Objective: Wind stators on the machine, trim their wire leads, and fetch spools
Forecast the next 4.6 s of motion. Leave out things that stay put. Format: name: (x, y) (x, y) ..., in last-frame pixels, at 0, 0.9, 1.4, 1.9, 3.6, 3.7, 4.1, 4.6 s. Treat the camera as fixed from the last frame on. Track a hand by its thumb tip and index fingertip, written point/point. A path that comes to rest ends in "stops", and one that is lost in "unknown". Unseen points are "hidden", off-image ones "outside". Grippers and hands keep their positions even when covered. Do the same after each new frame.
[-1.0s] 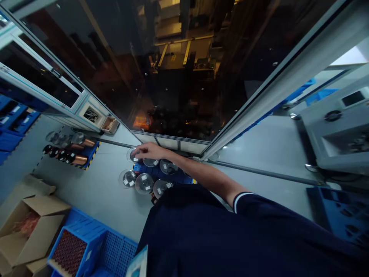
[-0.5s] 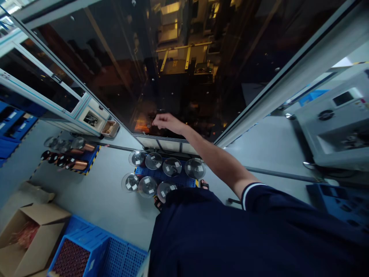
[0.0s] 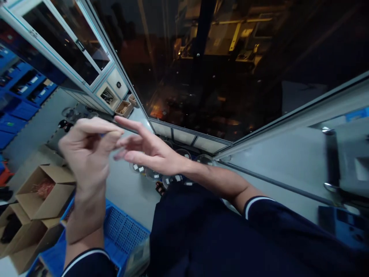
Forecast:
left hand: (127, 131)/(121, 134) (174, 141)/(170, 147) unknown
right hand: (124, 159)/(110, 123) (215, 98)/(209, 111) (210, 94)/(207, 104) (210, 90)/(208, 100) (206, 107)/(192, 121) (207, 95)/(194, 109) (214, 89)/(196, 97) (220, 113)/(206, 116)

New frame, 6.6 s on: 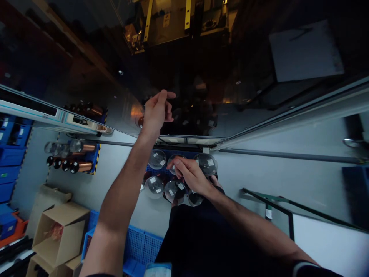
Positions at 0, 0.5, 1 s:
left hand: (167, 83)/(174, 97) (159, 94)/(174, 103) (174, 81)/(182, 100)
right hand: (175, 158)/(168, 170) (178, 149)/(168, 160) (171, 152)/(163, 165)

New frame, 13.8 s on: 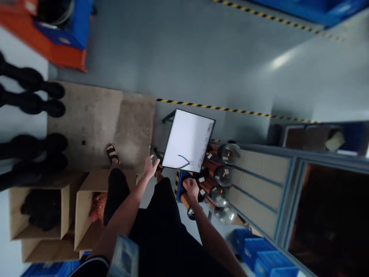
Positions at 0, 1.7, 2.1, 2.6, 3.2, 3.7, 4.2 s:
white-topped square stool with dark metal frame: (188, 141) (272, 69) (312, 54) (360, 53) outside outside outside
left hand: (156, 158)/(152, 155) (236, 69)/(228, 69) (278, 51)/(268, 51) (329, 42)/(319, 42) outside outside outside

